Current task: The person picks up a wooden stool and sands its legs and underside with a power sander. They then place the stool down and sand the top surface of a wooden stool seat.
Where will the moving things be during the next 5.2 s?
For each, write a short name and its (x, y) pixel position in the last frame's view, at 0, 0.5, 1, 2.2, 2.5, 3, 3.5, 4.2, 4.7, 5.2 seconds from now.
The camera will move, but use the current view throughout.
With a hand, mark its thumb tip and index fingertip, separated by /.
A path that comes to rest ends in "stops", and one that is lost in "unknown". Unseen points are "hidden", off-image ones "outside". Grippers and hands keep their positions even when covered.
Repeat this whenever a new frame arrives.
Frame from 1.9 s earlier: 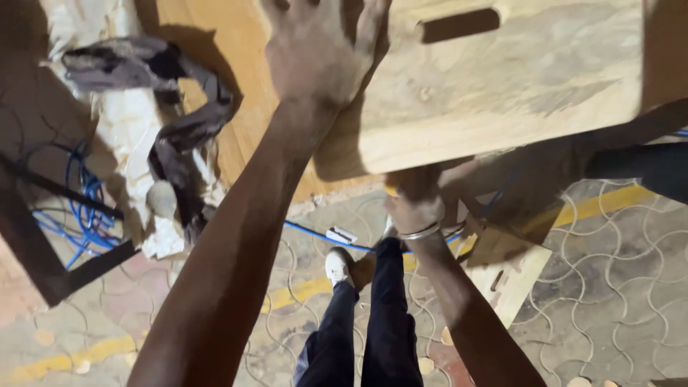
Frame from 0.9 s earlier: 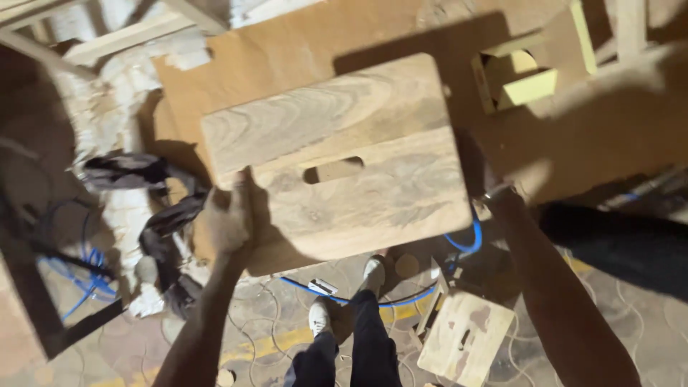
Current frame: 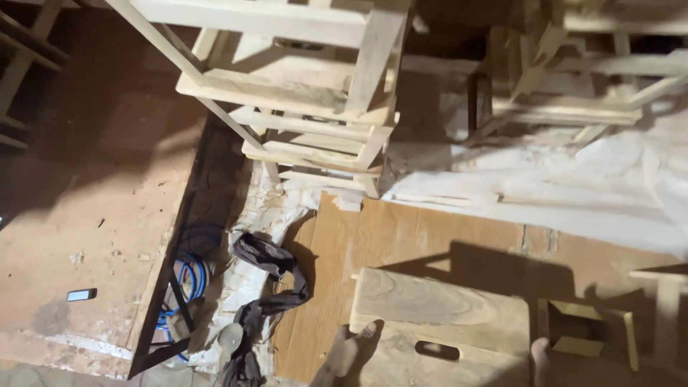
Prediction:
wooden stool with slotted seat: (439, 342) (468, 378) outside (342, 227) (320, 191) (293, 189) (305, 185) (308, 205) stops
yellow and orange power sander: hidden hidden hidden (437, 258) (437, 258) (437, 258) (437, 258) (488, 319) (515, 353) outside
left hand: (373, 320)/(376, 315) outside/(357, 380) outside (301, 272)/(292, 261) (272, 236)/(278, 231) (260, 239)/(261, 235) (260, 220)/(258, 220) (426, 204)/(428, 193) outside outside/(582, 9)
right hand: (506, 345)/(536, 331) (495, 369)/(519, 340) outside/(496, 348) (432, 218)/(439, 227) (407, 225)/(413, 235) (390, 222)/(394, 216) (388, 214)/(391, 214) (468, 330)/(507, 318) (516, 328)/(546, 316) (517, 374)/(550, 361)

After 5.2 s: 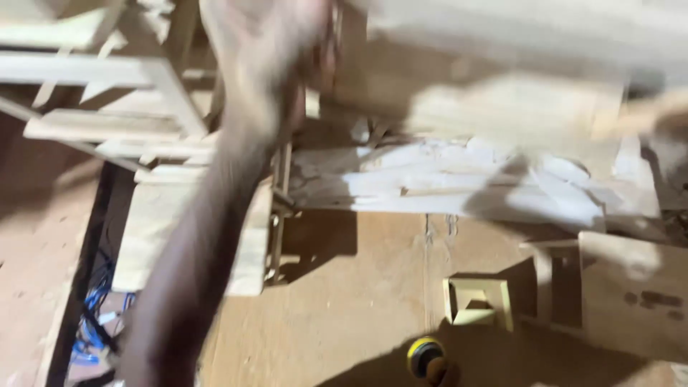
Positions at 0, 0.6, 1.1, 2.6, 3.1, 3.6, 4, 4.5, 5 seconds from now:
wooden stool with slotted seat: (484, 70) (350, 304) (355, 306) (353, 306) (348, 303) (361, 308) (352, 304) stops
yellow and orange power sander: (428, 359) outside (325, 376) (369, 367) (374, 340) (336, 356) (356, 363) (336, 235) (341, 302)
blue air hose: hidden outside outside outside outside (237, 380) (228, 375) (434, 363) outside
left hand: (311, 4)/(289, 16) (301, 349)/(301, 332) (296, 347)/(292, 327) (288, 352)/(284, 322) (282, 350)/(281, 322) (298, 349)/(297, 315) (294, 330)/(272, 300) outside outside
right hand: (421, 346)/(448, 327) outside (340, 375)/(357, 344) (372, 373)/(394, 352) (367, 354)/(386, 334) (337, 381)/(351, 355) (365, 381)/(381, 357) (369, 257)/(372, 240) (360, 325)/(343, 316)

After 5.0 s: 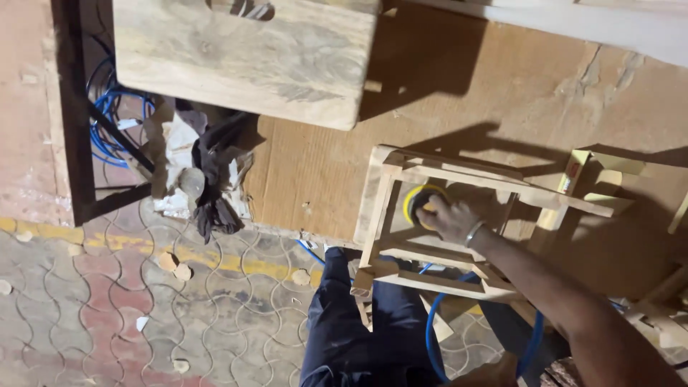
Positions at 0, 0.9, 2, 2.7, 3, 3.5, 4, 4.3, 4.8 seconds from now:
wooden stool with slotted seat: (457, 224) (457, 224) (457, 224) (457, 224) (457, 224) (457, 224) (457, 224) (457, 224) (448, 236)
yellow and orange power sander: (427, 206) (427, 186) (464, 188) (383, 215) (388, 213) (400, 190) (472, 181) (439, 197) (645, 295)
blue air hose: (432, 328) (420, 319) (387, 323) (384, 329) (392, 334) (394, 330) (465, 338) (482, 357) outside
left hand: outside/(503, 383) outside/(496, 384) (465, 380)/(471, 377) outside/(456, 385) outside/(463, 386) outside outside outside (388, 202)/(378, 193)
right hand: (436, 224)/(418, 211) (427, 203)/(424, 184) (454, 191)/(481, 175) (394, 233)/(388, 223) (397, 227)/(394, 219) (402, 212)/(403, 188) (461, 195)/(496, 176) (435, 216)/(464, 174) (620, 305)/(675, 301)

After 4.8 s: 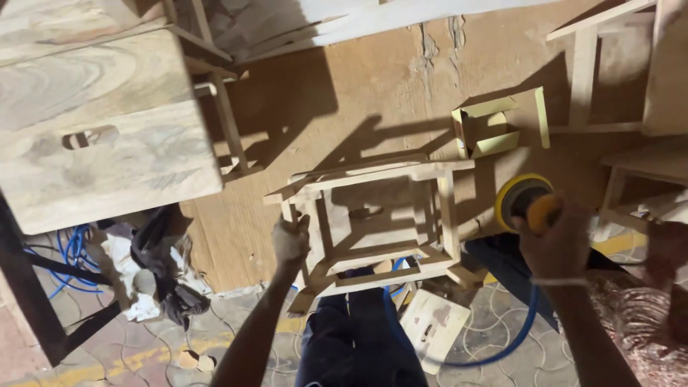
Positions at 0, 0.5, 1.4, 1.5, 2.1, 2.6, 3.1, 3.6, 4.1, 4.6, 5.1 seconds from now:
wooden stool with slotted seat: (371, 224) (366, 225) (354, 245) (363, 251) (358, 246) (363, 259) (367, 257) (366, 259) (369, 261) (366, 240) (375, 239)
yellow and orange power sander: (529, 206) (440, 170) (383, 324) (368, 311) (395, 300) (394, 305) (367, 318) (359, 320) (363, 330) (389, 301) (345, 294)
blue air hose: (511, 344) (468, 265) (418, 299) (416, 302) (286, 299) (427, 272) (436, 267) (430, 278) (404, 316) (403, 340) (392, 324)
left hand: (308, 216)/(301, 212) (307, 223)/(297, 217) (353, 185)/(342, 179) (368, 189)/(347, 184) (346, 179)/(339, 172) (355, 196)/(346, 192) (360, 195)/(352, 190) (357, 197)/(346, 190) (354, 196)/(346, 199) (297, 223)/(293, 228) (314, 234)/(310, 240)
right hand: (515, 223)/(552, 201) (448, 226)/(451, 210) (380, 332)/(402, 326) (357, 322)/(383, 316) (392, 309)/(402, 303) (401, 304)/(412, 300) (368, 321)/(378, 322) (352, 325)/(373, 322) (381, 324)/(374, 307) (380, 291)/(403, 300) (329, 289)/(356, 287)

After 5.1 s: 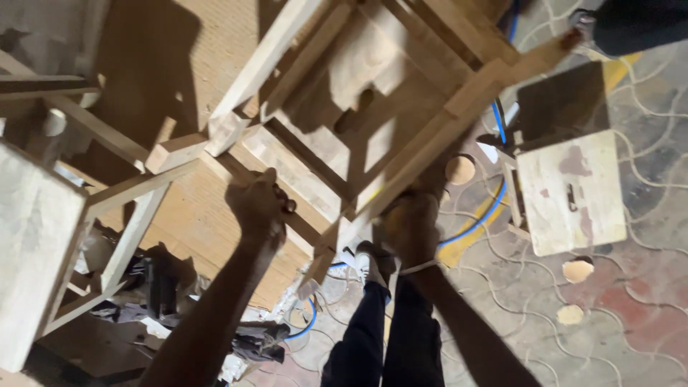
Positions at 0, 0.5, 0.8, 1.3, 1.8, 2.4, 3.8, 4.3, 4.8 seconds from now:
wooden stool with slotted seat: (349, 118) (342, 117) (350, 112) (347, 115) (348, 149) (358, 142) (345, 134) (326, 134) (313, 151)
yellow and orange power sander: (400, 213) (433, 180) (379, 234) (445, 144) (474, 234) (439, 218) (448, 175) (458, 168) (456, 167)
blue air hose: (489, 210) (484, 210) (494, 218) (499, 209) (527, 195) (517, 203) (524, 171) (520, 181) (525, 189)
left hand: (274, 171)/(268, 180) (276, 173)/(266, 181) (273, 173)/(268, 183) (266, 182)/(262, 194) (435, 263)/(464, 243) (337, 214)/(308, 225) (329, 213)/(313, 215) (325, 211)/(304, 224) (340, 217)/(336, 231)
right hand: (378, 220)/(409, 196) (409, 179)/(436, 168) (366, 235)/(390, 215) (425, 154)/(465, 130) (459, 238)/(500, 224) (430, 237)/(441, 215) (442, 191)/(457, 165) (444, 179)/(454, 156) (442, 184)/(470, 161)

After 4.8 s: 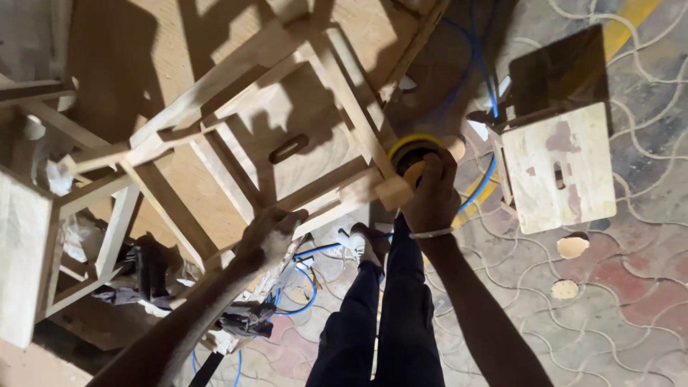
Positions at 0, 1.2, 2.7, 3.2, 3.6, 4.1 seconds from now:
wooden stool with slotted seat: (274, 151) (276, 152) (315, 145) (322, 143) (321, 137) (313, 137)
yellow and orange power sander: (417, 161) (363, 182) (442, 159) (475, 119) (422, 207) (423, 139)
blue air hose: (484, 183) (468, 219) (441, 236) (473, 201) (483, 180) (431, 223)
left hand: (303, 215)/(302, 227) (281, 262)/(258, 263) (330, 231)/(292, 235) (327, 247)/(292, 251) (325, 236)/(298, 239) (327, 237)/(293, 233)
right hand: (405, 178)/(429, 155) (341, 200)/(375, 166) (432, 175)/(456, 148) (480, 132)/(493, 114) (423, 215)/(439, 197) (435, 154)/(453, 130)

